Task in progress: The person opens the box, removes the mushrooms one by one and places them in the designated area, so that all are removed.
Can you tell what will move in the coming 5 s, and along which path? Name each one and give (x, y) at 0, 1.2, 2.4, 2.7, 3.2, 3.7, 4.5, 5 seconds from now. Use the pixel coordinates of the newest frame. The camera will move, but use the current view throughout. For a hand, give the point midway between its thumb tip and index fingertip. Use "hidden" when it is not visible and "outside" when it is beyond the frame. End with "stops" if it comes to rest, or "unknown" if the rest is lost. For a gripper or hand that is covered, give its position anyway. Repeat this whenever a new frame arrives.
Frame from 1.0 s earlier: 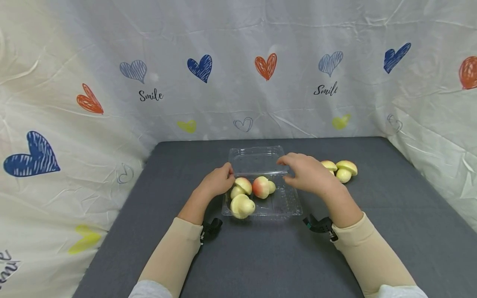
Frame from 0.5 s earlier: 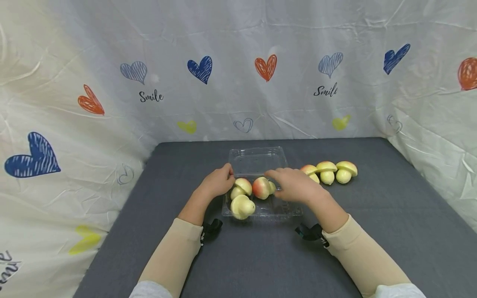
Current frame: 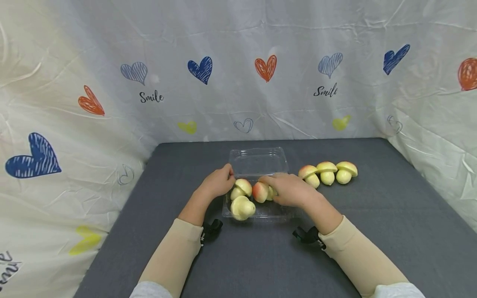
yellow toy mushroom with red-tipped cap: (263, 192) (262, 199) (265, 199) (267, 198) (274, 200) (277, 208) (275, 205) (277, 194)
right hand: (264, 191) (263, 194) (267, 194) (268, 193) (274, 190) (275, 200) (276, 199) (279, 189)

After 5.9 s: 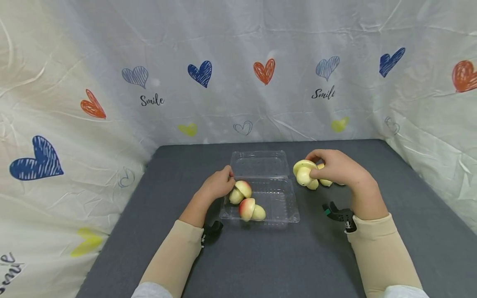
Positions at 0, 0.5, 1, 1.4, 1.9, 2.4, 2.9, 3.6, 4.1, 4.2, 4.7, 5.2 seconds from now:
yellow toy mushroom with red-tipped cap: (305, 172) (312, 178) (318, 196) (312, 197) stops
yellow toy mushroom with red-tipped cap: (251, 210) (251, 210) (251, 210) (251, 210) (251, 210) (251, 210) (251, 210) (251, 210) (251, 211) (251, 211) (255, 206) (272, 183)
right hand: (307, 169) (315, 176) (320, 191) (317, 192) (314, 193) (310, 184) (272, 181) (253, 200) (247, 210) (247, 211) (253, 205) (269, 184)

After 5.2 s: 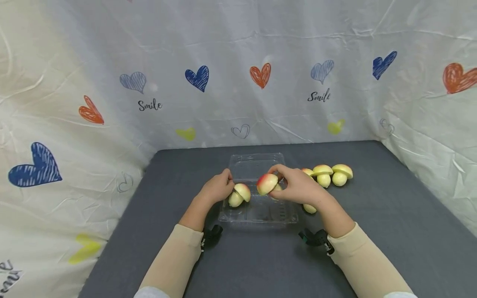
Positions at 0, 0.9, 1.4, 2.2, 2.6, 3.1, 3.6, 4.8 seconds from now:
yellow toy mushroom with red-tipped cap: (269, 185) (314, 174) (330, 181) (334, 195) stops
right hand: (266, 186) (312, 173) (329, 178) (334, 190) (334, 191) (338, 182) (294, 180) (244, 195)

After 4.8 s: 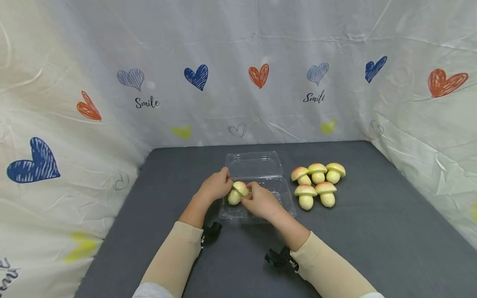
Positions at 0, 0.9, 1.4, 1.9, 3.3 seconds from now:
yellow toy mushroom with red-tipped cap: (238, 193) (240, 193) (242, 193) (252, 184) (347, 183)
right hand: (242, 193) (243, 204) (247, 204) (256, 196) (351, 190)

